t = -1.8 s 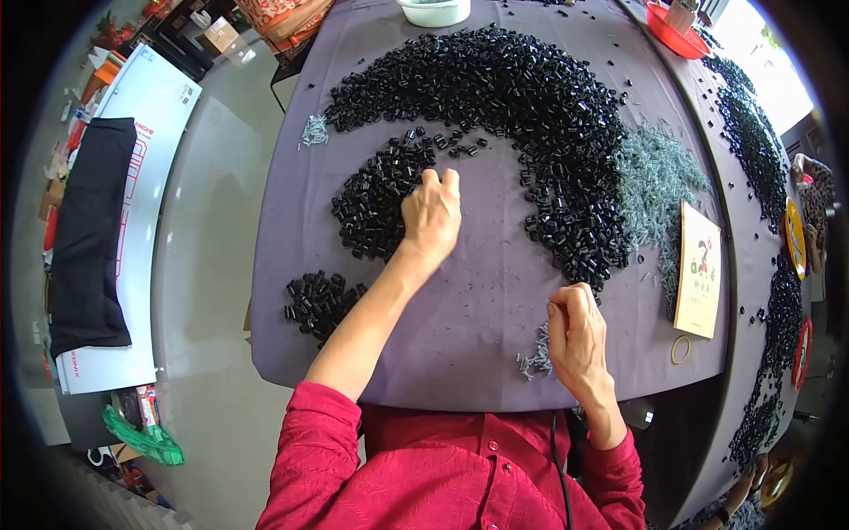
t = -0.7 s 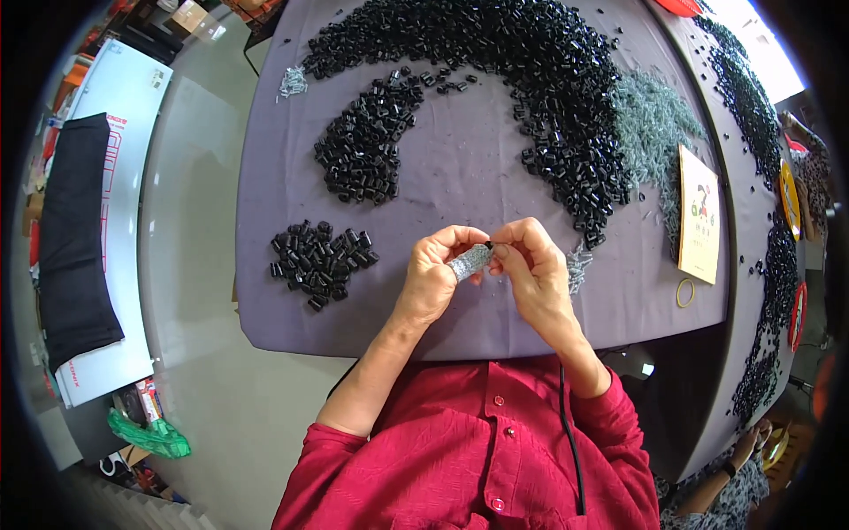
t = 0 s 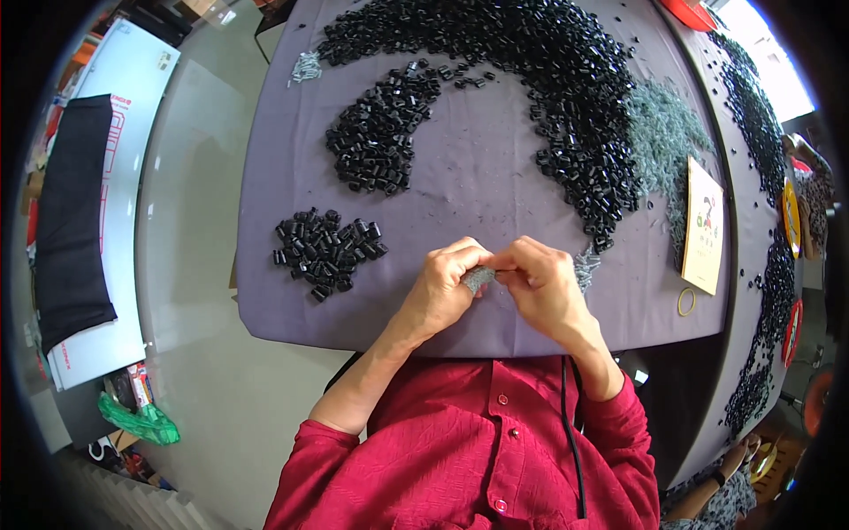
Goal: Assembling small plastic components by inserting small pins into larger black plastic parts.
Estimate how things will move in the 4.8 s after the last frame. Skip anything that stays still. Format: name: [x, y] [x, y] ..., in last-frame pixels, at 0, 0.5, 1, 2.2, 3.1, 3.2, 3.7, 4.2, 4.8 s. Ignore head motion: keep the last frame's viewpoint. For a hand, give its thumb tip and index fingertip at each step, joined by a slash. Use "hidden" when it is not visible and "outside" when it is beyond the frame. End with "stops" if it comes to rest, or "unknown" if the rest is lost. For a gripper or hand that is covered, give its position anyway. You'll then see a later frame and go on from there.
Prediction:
small grey pin: [496, 270] [488, 245] [491, 240] hidden hidden hidden hidden hidden hidden
black plastic clip shell: hidden hidden hidden [503, 235] [504, 241] [499, 247] [494, 245] [486, 244] hidden
left hand: [470, 269]/[491, 263] [471, 251]/[479, 242] [474, 248]/[482, 241] [480, 247]/[490, 240] [482, 245]/[491, 240] [483, 245]/[492, 240] [482, 250]/[493, 242] [479, 245]/[484, 238] [481, 246]/[480, 249]
right hand: [508, 271]/[496, 262] [555, 186]/[549, 178] [547, 166]/[539, 157] [510, 235]/[503, 223] [516, 241]/[509, 227] [513, 245]/[504, 236] [507, 246]/[499, 238] [494, 249]/[492, 236] [500, 262]/[489, 235]

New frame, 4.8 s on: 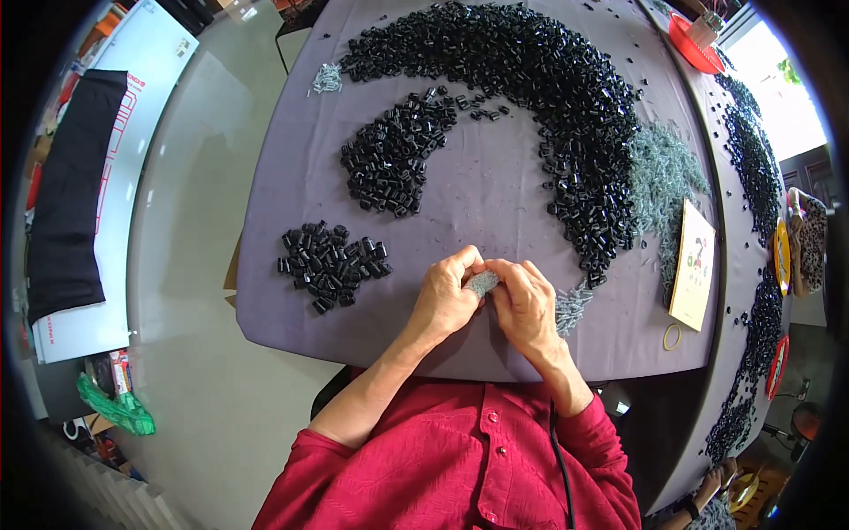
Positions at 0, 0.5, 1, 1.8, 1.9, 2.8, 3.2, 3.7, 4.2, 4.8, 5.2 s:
small grey pin: hidden hidden hidden hidden hidden hidden hidden hidden [538, 295] [517, 269] [509, 286]
left hand: [483, 275]/[482, 277] [480, 277]/[477, 283] [474, 282]/[474, 285] [483, 282]/[481, 277] [461, 279]/[457, 276] [484, 125]/[483, 122] [476, 125]/[471, 123] [462, 138]/[453, 132] [464, 148]/[464, 143] [498, 269]/[508, 263] [497, 285]/[504, 277]
right hand: [500, 291]/[492, 265] [491, 287]/[489, 275] [493, 291]/[486, 273] [583, 292]/[581, 285] [578, 291]/[576, 287] [576, 297]/[581, 290] [571, 305]/[575, 299] [554, 310]/[554, 301] [550, 307]/[549, 299] [529, 272]/[524, 267] [518, 288]/[514, 279]

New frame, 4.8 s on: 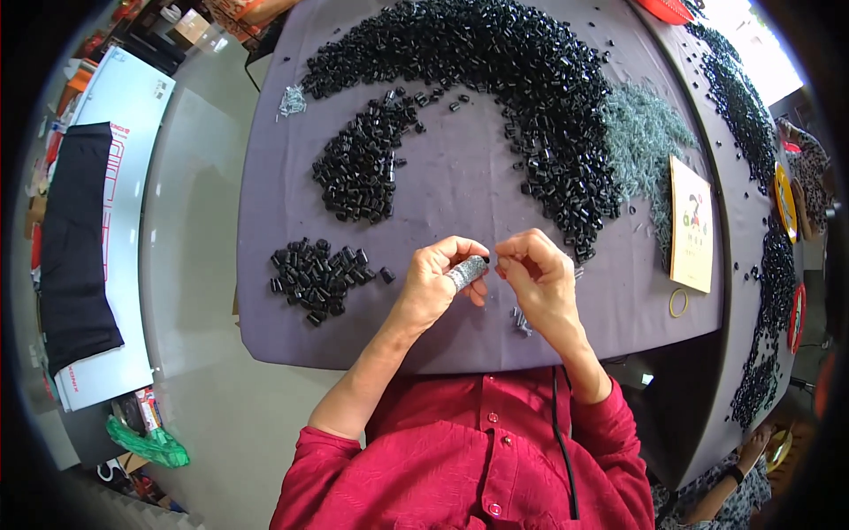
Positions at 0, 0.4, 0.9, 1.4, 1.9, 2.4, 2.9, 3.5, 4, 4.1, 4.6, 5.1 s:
small grey pin: [495, 257] [490, 275] [498, 263] [499, 259] hidden hidden hidden hidden hidden hidden hidden hidden
black plastic clip shell: hidden hidden hidden hidden [500, 252] [491, 261] [489, 272] hidden hidden hidden hidden hidden
left hand: [478, 260]/[487, 253] [480, 276]/[487, 266] [487, 268]/[492, 261] [488, 264]/[492, 259] [483, 262]/[488, 255] [478, 263]/[486, 258] [478, 277]/[482, 267] [470, 272]/[477, 261] [473, 274]/[476, 265] [477, 279]/[479, 268] [473, 284]/[488, 266] [432, 284]/[445, 273]
right hand: [508, 259]/[502, 254] [500, 276]/[493, 267] [520, 249]/[515, 229] [535, 201]/[522, 187] [504, 255]/[502, 240] [496, 266]/[496, 254] [493, 276]/[490, 265] [490, 279]/[485, 269] [489, 291]/[481, 270] [492, 286]/[486, 267] [490, 284]/[490, 280] [567, 266]/[565, 259]

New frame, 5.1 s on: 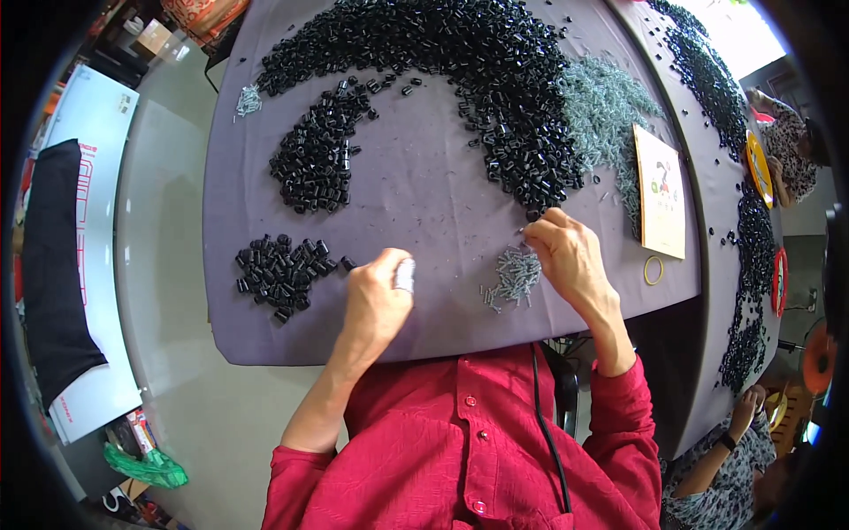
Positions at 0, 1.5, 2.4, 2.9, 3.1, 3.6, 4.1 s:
small grey pin: hidden hidden [494, 248] [484, 253] [479, 254] [470, 250] [464, 235]
left hand: [396, 268]/[408, 256] [455, 205]/[462, 189] [468, 240]/[477, 236] [460, 242]/[470, 236] [457, 242]/[467, 237] [455, 240]/[458, 236] [444, 229]/[447, 222]
right hand: [533, 239]/[530, 232] [524, 243]/[521, 232] [500, 249]/[496, 233] [494, 254]/[493, 250] [490, 253]/[487, 250] [478, 253]/[475, 245] [504, 184]/[498, 173]

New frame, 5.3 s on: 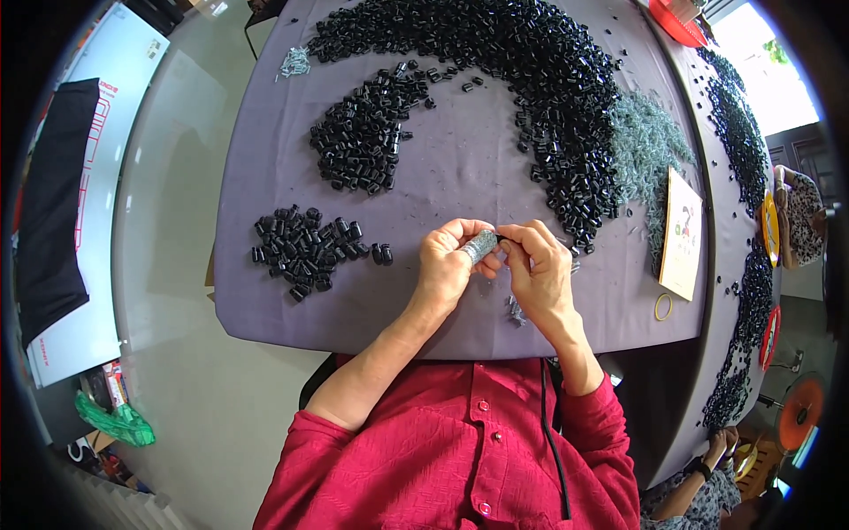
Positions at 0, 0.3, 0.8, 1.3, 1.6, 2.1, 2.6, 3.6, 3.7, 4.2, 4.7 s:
black plastic clip shell: [500, 237] [503, 239] [504, 244] [503, 246] [504, 247] [496, 247] hidden hidden hidden hidden [386, 253]
left hand: [483, 236]/[492, 228] [486, 239]/[495, 234] [490, 243]/[499, 241] [487, 238]/[495, 236] [490, 243]/[494, 238] [486, 236]/[483, 233] [484, 265]/[482, 258] [479, 266]/[478, 268] [487, 267]/[490, 265] [397, 252]/[394, 249] [407, 141]/[403, 135]
right hand: [510, 240]/[503, 229] [509, 241]/[502, 230] [511, 249]/[503, 241] [508, 248]/[502, 240] [505, 250]/[500, 241] [499, 248]/[499, 237] [492, 277]/[482, 234] [498, 272]/[502, 267] [510, 272]/[509, 263] [563, 241]/[562, 241] [549, 261]/[549, 256]

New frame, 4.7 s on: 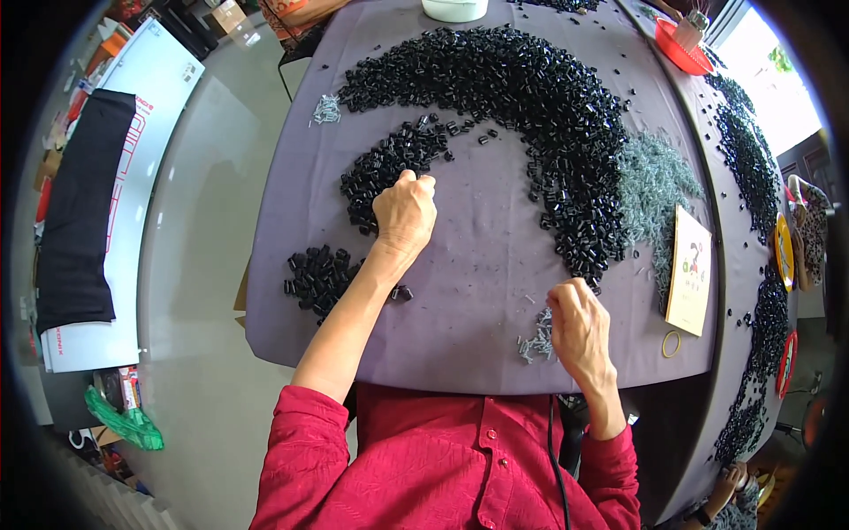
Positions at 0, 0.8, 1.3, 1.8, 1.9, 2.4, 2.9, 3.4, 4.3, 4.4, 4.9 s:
black plastic clip shell: hidden hidden hidden hidden hidden [530, 263] [512, 289] [505, 294] hidden hidden hidden
left hand: [430, 190]/[426, 184] [490, 299]/[498, 293] [491, 312]/[499, 305] [489, 288]/[494, 285] [488, 286]/[492, 284] [489, 286]/[495, 285] [490, 290]/[499, 286] [488, 295]/[500, 288] [489, 299]/[490, 295] [490, 300]/[491, 299] [489, 307]/[486, 313]
right hand: [558, 304]/[557, 299] [515, 299]/[507, 294] [516, 312]/[504, 301] [540, 254]/[540, 244] [551, 234]/[548, 224] [536, 268]/[532, 260] [513, 295]/[509, 283] [511, 297]/[503, 290] [503, 315]/[499, 294] [504, 312]/[499, 294] [498, 316]/[497, 309]

